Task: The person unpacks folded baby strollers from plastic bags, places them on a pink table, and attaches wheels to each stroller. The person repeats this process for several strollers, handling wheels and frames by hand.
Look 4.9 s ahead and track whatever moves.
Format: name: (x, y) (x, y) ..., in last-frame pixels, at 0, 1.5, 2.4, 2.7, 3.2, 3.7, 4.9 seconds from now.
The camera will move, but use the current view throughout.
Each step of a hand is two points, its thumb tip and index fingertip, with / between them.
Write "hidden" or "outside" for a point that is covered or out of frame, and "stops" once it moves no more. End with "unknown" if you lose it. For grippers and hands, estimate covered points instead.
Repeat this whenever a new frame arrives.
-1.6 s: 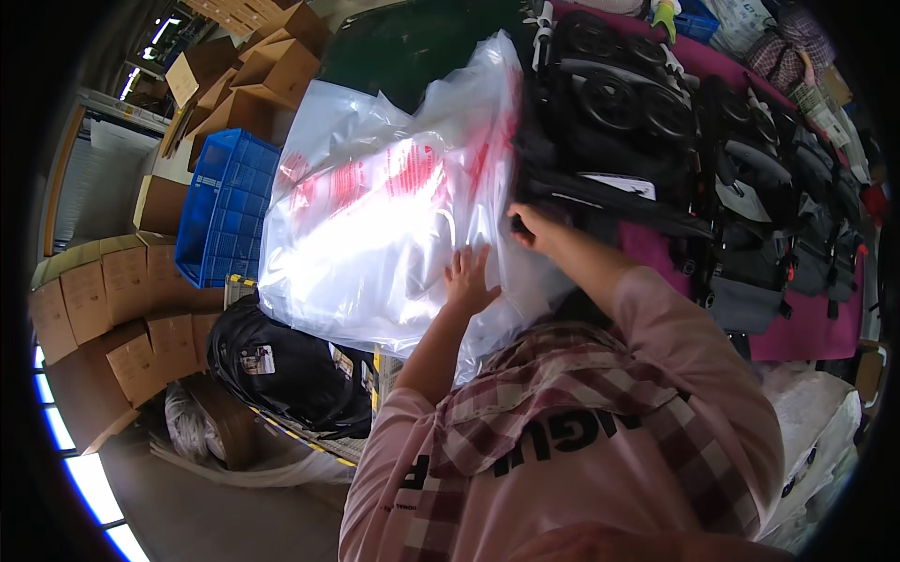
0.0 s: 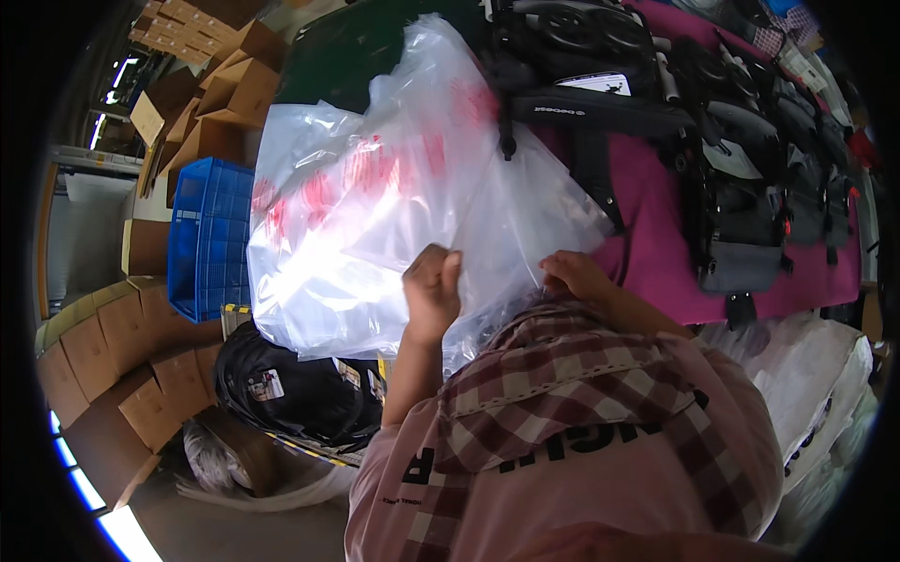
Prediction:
clear plastic bag with red print: (415, 225) (419, 255) (424, 252) (414, 252) (442, 262) (419, 284) (290, 297)
left hand: (448, 253)/(445, 270) (425, 304)/(439, 311) (516, 247)/(511, 255) (499, 247)/(489, 268) (369, 277)/(379, 279) (438, 312)/(453, 307) (304, 348)/(297, 348)
right hand: (548, 260)/(541, 266) (534, 176)/(509, 181) (529, 267)/(540, 264) (522, 272)/(529, 271) (618, 164)/(628, 142) (493, 265)/(463, 221) (356, 135)/(372, 127)

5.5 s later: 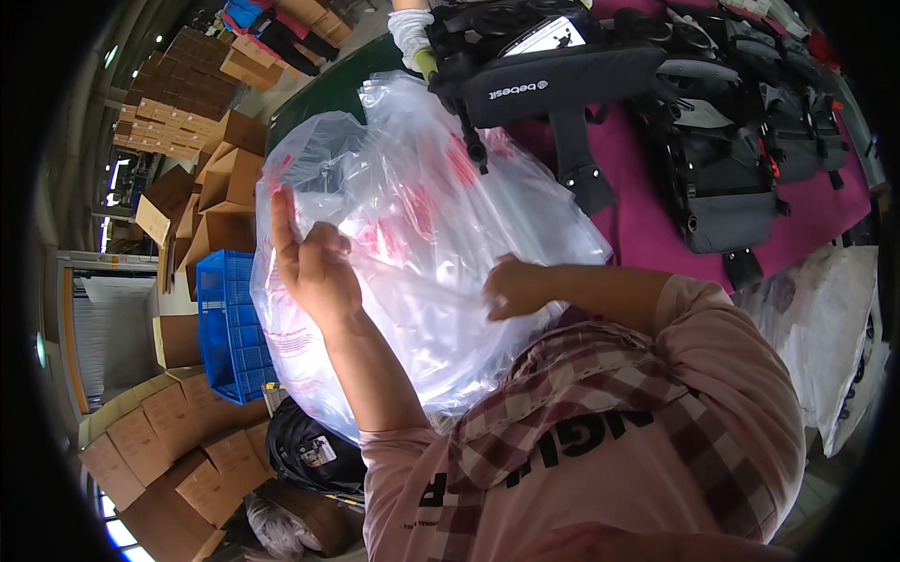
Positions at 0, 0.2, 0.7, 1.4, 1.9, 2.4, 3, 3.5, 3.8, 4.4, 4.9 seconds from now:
clear plastic bag with red print: (394, 267) (437, 261) (475, 231) (471, 206) (398, 70) stops
folded black stroller: (714, 148) (714, 148) (714, 148) (714, 148) (714, 148) (714, 148) (712, 141) (692, 135) stops
black fabric canopy with tag: (316, 450) (316, 450) (316, 450) (316, 450) (316, 450) (316, 450) (316, 450) (316, 450) (316, 450) (316, 450) (356, 471)
left hand: (322, 235)/(285, 191) (389, 157)/(368, 114) (416, 47)/(406, 36) (384, 31)/(368, 32) (376, 115)/(357, 98) (387, 275)/(372, 254) (418, 305)/(406, 287) (577, 318)/(561, 296) (544, 375)/(524, 364) (437, 451)/(429, 455) (420, 451)/(409, 451)
right hand: (500, 326)/(502, 311) (562, 261)/(562, 250) (625, 118)/(627, 118) (590, 120)/(589, 120) (613, 168)/(621, 141) (652, 241)/(666, 234) (677, 223)/(690, 211) (647, 291)/(648, 289) (599, 326)/(599, 322) (475, 377)/(432, 362) (478, 364)/(432, 354)

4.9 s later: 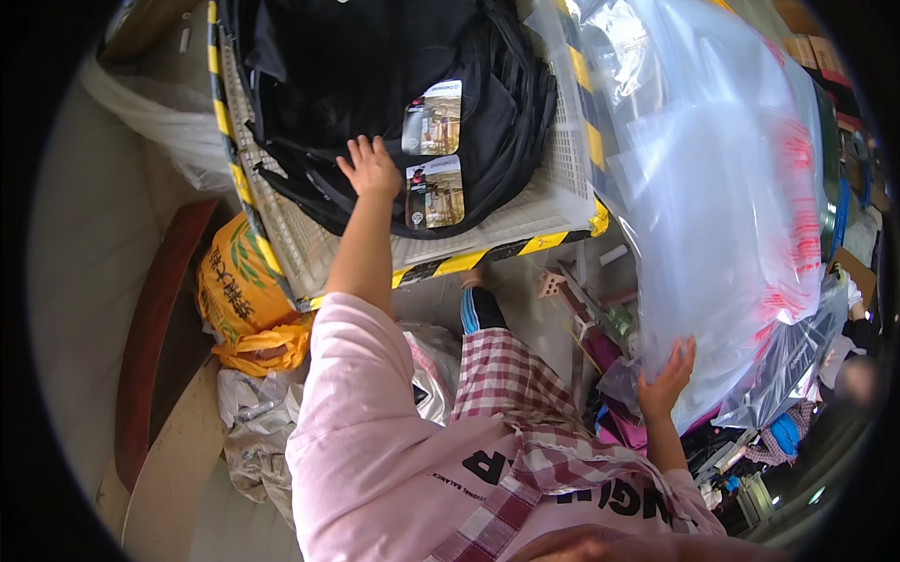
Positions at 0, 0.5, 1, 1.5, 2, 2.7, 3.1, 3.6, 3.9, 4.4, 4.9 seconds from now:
black fabric canopy with tag: (387, 112) (404, 97) outside (738, 543) (723, 546) (677, 496) (687, 457) stops
left hand: (382, 165)/(373, 140) (447, 231)/(429, 218) (619, 510)/(610, 451) (676, 532)/(690, 517) (732, 499)/(740, 474) (682, 466)/(702, 448) (702, 428)/(719, 414) (657, 458)/(670, 463) (662, 468)/(675, 471) (622, 506)/(631, 506) (611, 510)/(619, 509)
right hand: (644, 373)/(680, 341) (638, 361)/(679, 340) (631, 366)/(663, 335) (726, 526)/(745, 505) (669, 538)/(684, 544) (642, 495)/(645, 498) (665, 469)/(670, 468) (616, 499)/(627, 497) (570, 548)/(575, 552) (515, 523)/(509, 524) (521, 493)/(514, 493)

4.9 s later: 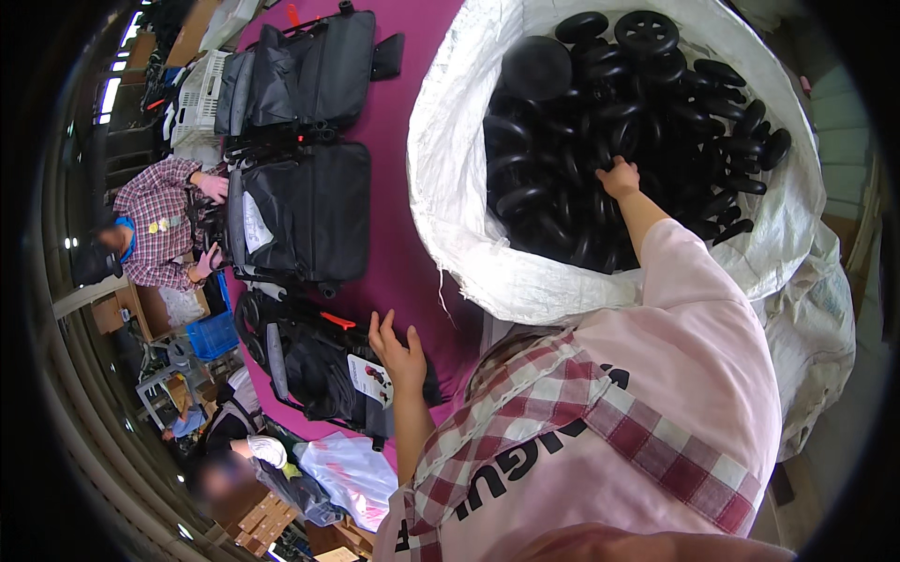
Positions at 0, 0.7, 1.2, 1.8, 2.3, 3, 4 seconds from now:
folded black stroller: (323, 365) (323, 365) (323, 365) (323, 365) (323, 365) (323, 365) (310, 393)
black stroller wheel set: (619, 148) (596, 121) (477, 86) (374, 466) (290, 393) (285, 393) (280, 404)
left hand: (413, 331)/(393, 315) (427, 365)/(408, 353) (417, 398)/(401, 391) (381, 431)/(377, 424) (325, 403)/(318, 399) (316, 399)/(306, 399) (368, 441)/(364, 436)
right hand: (599, 176)/(613, 162) (609, 157)/(600, 143) (542, 89)/(541, 58) (364, 451)/(357, 441) (303, 361)/(301, 363) (292, 358)/(284, 358) (348, 365)/(348, 337)

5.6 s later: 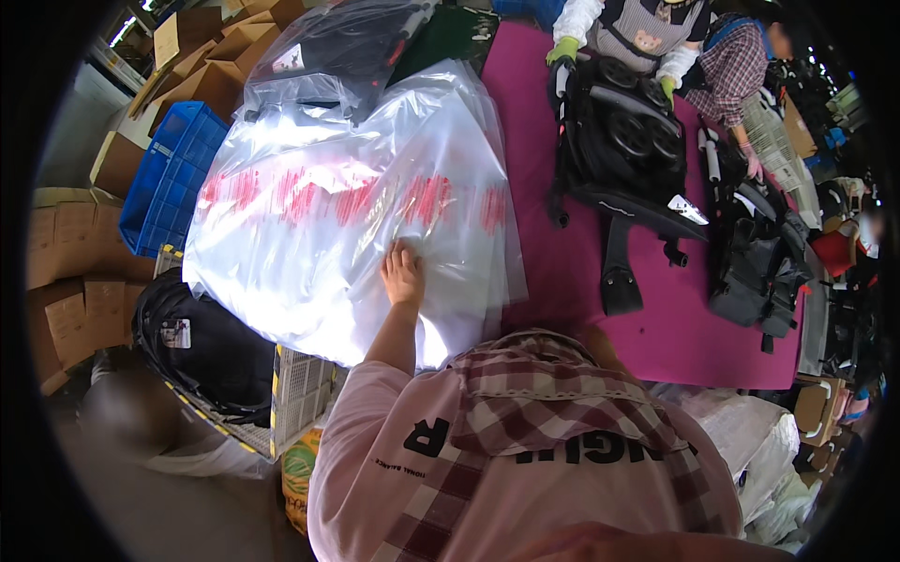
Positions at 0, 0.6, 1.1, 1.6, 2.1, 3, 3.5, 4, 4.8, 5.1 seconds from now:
clear plastic bag with red print: (359, 225) (342, 232) (402, 239) (414, 238) (410, 239) (412, 232) (388, 289) (409, 338) (445, 354) (212, 465)
left hand: (420, 260)/(407, 246) (364, 207)/(369, 217) (447, 313)/(441, 322) (415, 295)/(436, 306) (437, 330)/(428, 335) (445, 299)/(446, 303) (407, 341)/(397, 338) (358, 399)/(346, 394) (400, 431)/(395, 413) (236, 547)/(228, 540)
right hand: (578, 345)/(579, 334) (570, 344)/(573, 341) (520, 245)/(497, 257) (500, 257)/(487, 267) (538, 281)/(533, 285) (570, 249)/(566, 256) (544, 280)/(543, 289) (597, 266)/(597, 282) (490, 276)/(496, 273) (196, 319)/(153, 301)

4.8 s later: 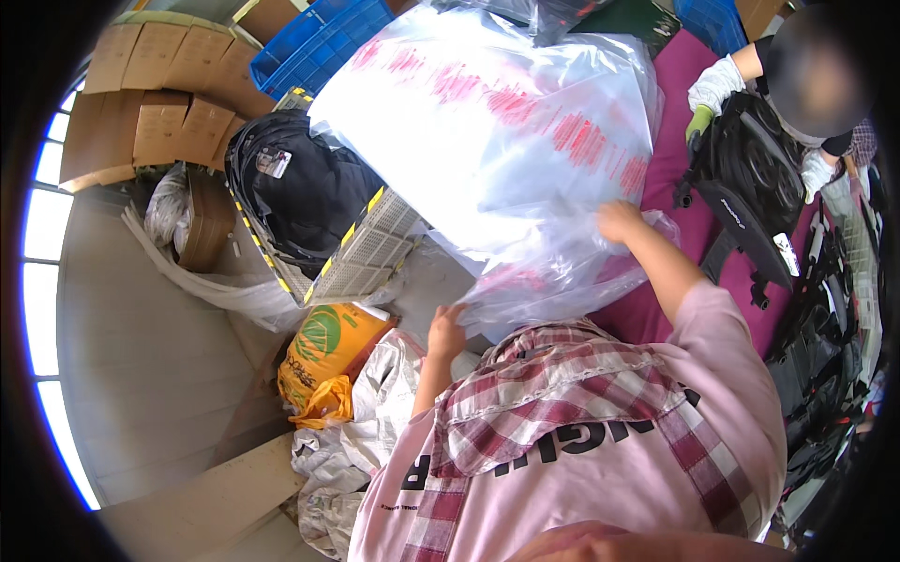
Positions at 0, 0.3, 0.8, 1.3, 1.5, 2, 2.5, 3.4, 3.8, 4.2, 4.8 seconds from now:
clear plastic bag with red print: (534, 267) (268, 229) (481, 141) (703, 184) (750, 216) (750, 204) (749, 205) (719, 193) (726, 185) (730, 197) (730, 197)
left hand: (450, 322)/(455, 303) (223, 334)/(220, 325) (534, 162)/(552, 103) (717, 126)/(730, 97) (743, 127)/(749, 105) (768, 115)/(757, 101) (760, 108)/(751, 102) (734, 92)/(718, 77) (755, 95)/(753, 67) (628, 106)/(624, 77) (517, 170)/(504, 146)
right hand: (606, 221)/(610, 222) (398, 47)/(372, 13) (585, 162)/(590, 131) (670, 282)/(673, 267) (717, 301)/(717, 291) (778, 260)/(775, 261) (699, 308)/(695, 287) (749, 259)/(748, 256) (760, 251)/(757, 256) (671, 295)/(671, 291) (675, 269)/(679, 266)

